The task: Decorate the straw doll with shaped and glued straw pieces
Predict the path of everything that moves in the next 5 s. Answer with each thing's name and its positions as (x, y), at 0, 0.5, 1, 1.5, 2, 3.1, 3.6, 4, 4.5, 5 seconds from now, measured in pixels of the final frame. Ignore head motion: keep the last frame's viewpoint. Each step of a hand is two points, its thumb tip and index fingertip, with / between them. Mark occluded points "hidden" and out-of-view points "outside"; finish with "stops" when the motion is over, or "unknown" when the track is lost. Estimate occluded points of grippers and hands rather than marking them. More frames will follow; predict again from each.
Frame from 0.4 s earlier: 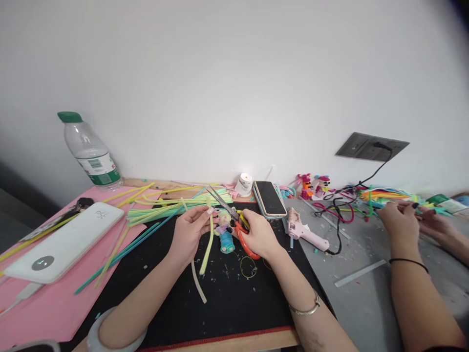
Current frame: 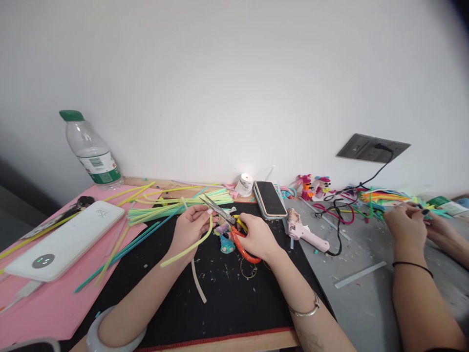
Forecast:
pale yellow-green pipe cleaner: (196, 244) (198, 239) (202, 234) (204, 240) (205, 241) (208, 241) (214, 238) (208, 243) (197, 242) (185, 250)
left hand: (216, 210)/(209, 209) (212, 209)/(206, 206) (206, 206)/(201, 206) (211, 210)/(207, 210) (215, 212)/(209, 212) (215, 213)/(210, 213) (215, 212)/(210, 212) (213, 214)/(209, 213) (214, 211)/(211, 213) (216, 217)/(212, 219)

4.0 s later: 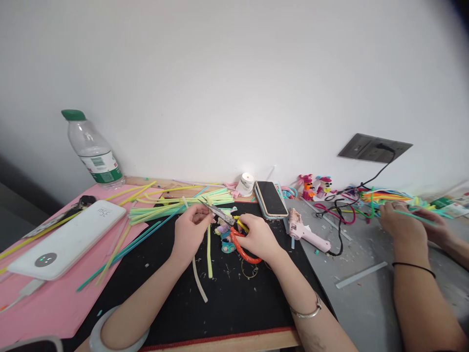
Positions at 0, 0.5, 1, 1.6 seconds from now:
pale yellow-green pipe cleaner: (209, 242) (198, 242) (186, 249) (196, 245)
right hand: (234, 236)/(244, 233) (235, 236)/(245, 233) (238, 240)/(248, 233) (235, 242)/(239, 224)

